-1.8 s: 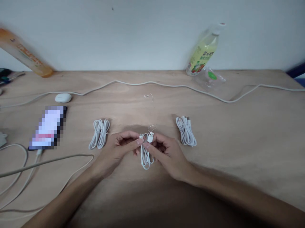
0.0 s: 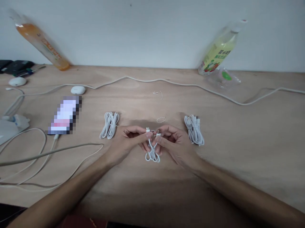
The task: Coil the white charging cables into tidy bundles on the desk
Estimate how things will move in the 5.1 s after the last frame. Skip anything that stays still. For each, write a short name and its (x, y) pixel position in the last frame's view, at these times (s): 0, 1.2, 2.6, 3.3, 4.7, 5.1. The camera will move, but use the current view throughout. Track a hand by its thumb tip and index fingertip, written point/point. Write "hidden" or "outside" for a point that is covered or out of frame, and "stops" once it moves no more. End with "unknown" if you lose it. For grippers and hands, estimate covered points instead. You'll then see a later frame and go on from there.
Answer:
left hand: (156, 136)/(152, 139) (155, 136)/(157, 133) (157, 137)/(156, 137) stops
right hand: (154, 137)/(153, 136) (154, 133)/(152, 140) (152, 136)/(156, 143) stops

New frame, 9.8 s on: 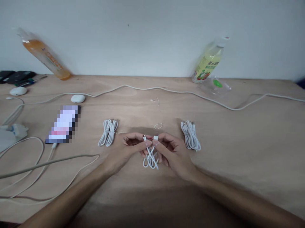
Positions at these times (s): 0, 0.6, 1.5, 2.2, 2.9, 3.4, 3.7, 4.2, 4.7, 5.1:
white USB charging cable: (151, 155) (151, 148) (153, 151) (152, 146) (150, 146) (144, 142) (145, 138) (145, 147) (141, 151) (143, 146)
left hand: (156, 147)/(154, 141) (148, 137)/(151, 144) (152, 141)/(154, 140) (143, 131)/(147, 133) (141, 138)/(148, 136) (124, 121)/(136, 118) (140, 131)/(142, 123) (145, 134)/(151, 127) (143, 130)/(146, 119) (152, 137)/(159, 130)
right hand: (151, 140)/(152, 145) (155, 138)/(150, 149) (153, 138)/(152, 151) (160, 133)/(158, 149) (154, 146)/(151, 148) (155, 137)/(152, 141) (152, 137)/(153, 129) (148, 140)/(144, 138) (137, 149)/(136, 141) (136, 148)/(144, 141)

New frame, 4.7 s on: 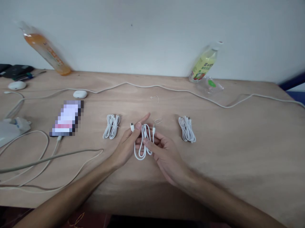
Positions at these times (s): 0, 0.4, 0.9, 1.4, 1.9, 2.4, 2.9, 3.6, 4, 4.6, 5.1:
white USB charging cable: (144, 141) (145, 137) (147, 132) (147, 131) (148, 133) (152, 140) (150, 129) (149, 133) (148, 132) (147, 132) (151, 128)
left hand: (146, 122)/(147, 114) (154, 128)/(160, 123) (149, 123)/(156, 118) (146, 122)/(152, 114) (149, 125)/(158, 116) (154, 132)/(161, 119) (144, 121)/(150, 114) (147, 122)/(151, 114) (139, 117)/(143, 111) (140, 118)/(146, 110) (135, 115)/(144, 108)
right hand: (142, 138)/(140, 132) (139, 138)/(146, 133) (152, 128)/(150, 133) (166, 122)/(156, 121) (156, 133)/(155, 120) (155, 138)/(153, 147) (170, 120)/(163, 131) (158, 130)/(155, 139) (160, 129)/(158, 141) (150, 147)/(146, 151) (164, 127)/(160, 136)

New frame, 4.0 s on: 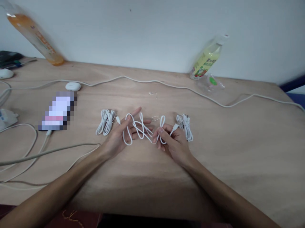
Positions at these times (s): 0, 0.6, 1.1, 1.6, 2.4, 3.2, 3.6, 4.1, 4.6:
white USB charging cable: (143, 129) (142, 130) (146, 125) (147, 127) (145, 128) (147, 134) (149, 134) stops
left hand: (134, 113)/(140, 107) (135, 114)/(143, 106) (130, 111)/(140, 104) (133, 115)/(144, 110) (134, 114)/(147, 108) (139, 118)/(153, 113) (145, 119)/(155, 114) (145, 124)/(151, 112) (153, 133)/(156, 117)
right hand: (156, 127)/(153, 139) (144, 145)/(140, 149) (160, 125)/(156, 134) (160, 120)/(157, 127) (160, 123)/(151, 127) (153, 131)/(144, 129) (150, 132)/(146, 130) (151, 131)/(148, 124) (151, 130)/(146, 128)

